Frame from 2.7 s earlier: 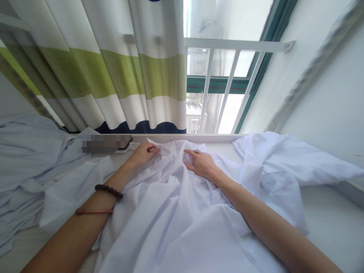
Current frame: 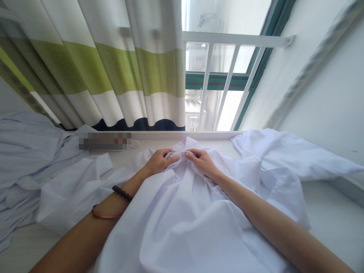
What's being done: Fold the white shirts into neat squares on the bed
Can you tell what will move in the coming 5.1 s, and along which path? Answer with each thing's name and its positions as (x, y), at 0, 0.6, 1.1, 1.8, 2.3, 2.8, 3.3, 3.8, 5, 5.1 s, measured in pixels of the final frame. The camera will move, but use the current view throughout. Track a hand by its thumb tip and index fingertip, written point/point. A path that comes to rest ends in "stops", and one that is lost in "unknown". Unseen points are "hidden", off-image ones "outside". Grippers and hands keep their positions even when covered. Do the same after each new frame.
left hand: (180, 158)/(178, 158) (181, 160)/(180, 158) (180, 160)/(180, 157) (181, 164)/(182, 162) (180, 162)/(180, 161) (182, 162)/(180, 160) (181, 162)/(181, 162) (181, 161)/(180, 161) (179, 165)/(179, 164) (180, 164)/(180, 163)
right hand: (185, 154)/(183, 155) (186, 153)/(184, 157) (185, 158)/(183, 160) (186, 163)/(182, 163) (183, 164)/(185, 162) (185, 162)/(182, 160) (183, 164)/(182, 164) (183, 164)/(182, 164) (184, 166)/(183, 163) (184, 165)/(183, 161)

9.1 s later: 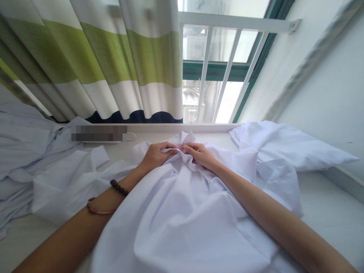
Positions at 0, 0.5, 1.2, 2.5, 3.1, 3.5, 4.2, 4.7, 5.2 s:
white collared shirt: (184, 202) (184, 203) (184, 202) (185, 202) (184, 202) (185, 204) (186, 205) (185, 197) (187, 173)
left hand: (178, 151)/(178, 149) (179, 154)/(179, 154) (180, 155)/(181, 158) (180, 151)/(174, 158) (177, 152)/(175, 159) (179, 156)/(174, 163) (180, 157)/(180, 160) (165, 151)/(160, 146) (167, 115)/(163, 98)
right hand: (184, 146)/(179, 151) (181, 154)/(181, 156) (184, 152)/(183, 156) (185, 147)/(185, 149) (181, 153)/(181, 153) (182, 154)/(183, 159) (180, 154)/(187, 159) (194, 145)/(197, 137) unknown

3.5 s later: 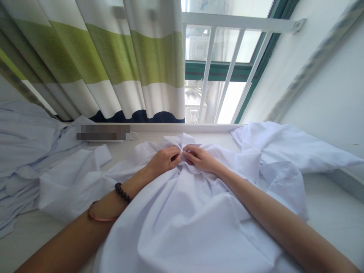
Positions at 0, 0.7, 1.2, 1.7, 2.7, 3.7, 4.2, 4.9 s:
white collared shirt: (187, 203) (189, 204) (187, 197) (189, 173) (185, 186) (187, 190) (188, 192) (189, 193)
left hand: (181, 155)/(177, 162) (182, 157)/(183, 159) (167, 150)/(163, 145) (170, 115)/(166, 98) (178, 146)/(176, 143) (183, 155)/(185, 156) (181, 142)/(180, 145) (188, 151)/(185, 151)
right hand: (185, 153)/(185, 158) (183, 153)/(189, 159) (196, 145)/(200, 137) unknown

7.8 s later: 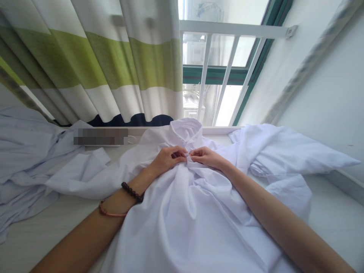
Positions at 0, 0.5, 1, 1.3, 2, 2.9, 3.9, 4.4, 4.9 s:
left hand: (187, 159)/(188, 155) (187, 160)/(189, 153) (188, 159)/(186, 157) (188, 158)/(186, 157) (188, 161)/(188, 159) (189, 161)/(190, 161) (186, 159)/(187, 161) (186, 154)/(187, 156) (171, 138)/(172, 138)
right hand: (189, 160)/(190, 162) (189, 159)/(191, 163) (189, 158)/(194, 161) (190, 156)/(192, 158) (191, 155)/(193, 159) (190, 161)/(189, 165) (190, 159)/(192, 164) (192, 152)/(196, 157) (200, 155)/(204, 154)

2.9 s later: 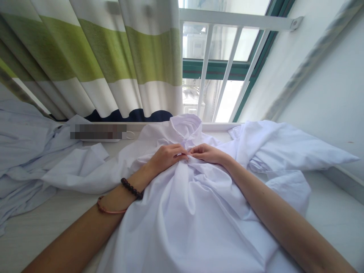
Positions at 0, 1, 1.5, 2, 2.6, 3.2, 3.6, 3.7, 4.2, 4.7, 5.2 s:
white collared shirt: (188, 196) (189, 196) (189, 195) (188, 194) (189, 193) (188, 196) (189, 188) (188, 186) (188, 190) stops
left hand: (188, 157)/(189, 157) (185, 155)/(186, 156) (185, 150)/(186, 152) (170, 133)/(171, 134) (168, 158)/(160, 154) (179, 194)/(173, 185) (174, 155)/(166, 158) (173, 154)/(163, 157) (167, 171)/(163, 172) (185, 141)/(180, 142) (193, 157)/(192, 142)
right hand: (189, 156)/(188, 161) (189, 155)/(191, 159) (191, 147)/(195, 153) (200, 150)/(204, 150) (223, 157)/(226, 151) (206, 182)/(205, 177) (199, 152)/(201, 153) (198, 150)/(205, 152) (198, 164)/(201, 164) (198, 149)/(199, 149) (197, 158)/(202, 155)

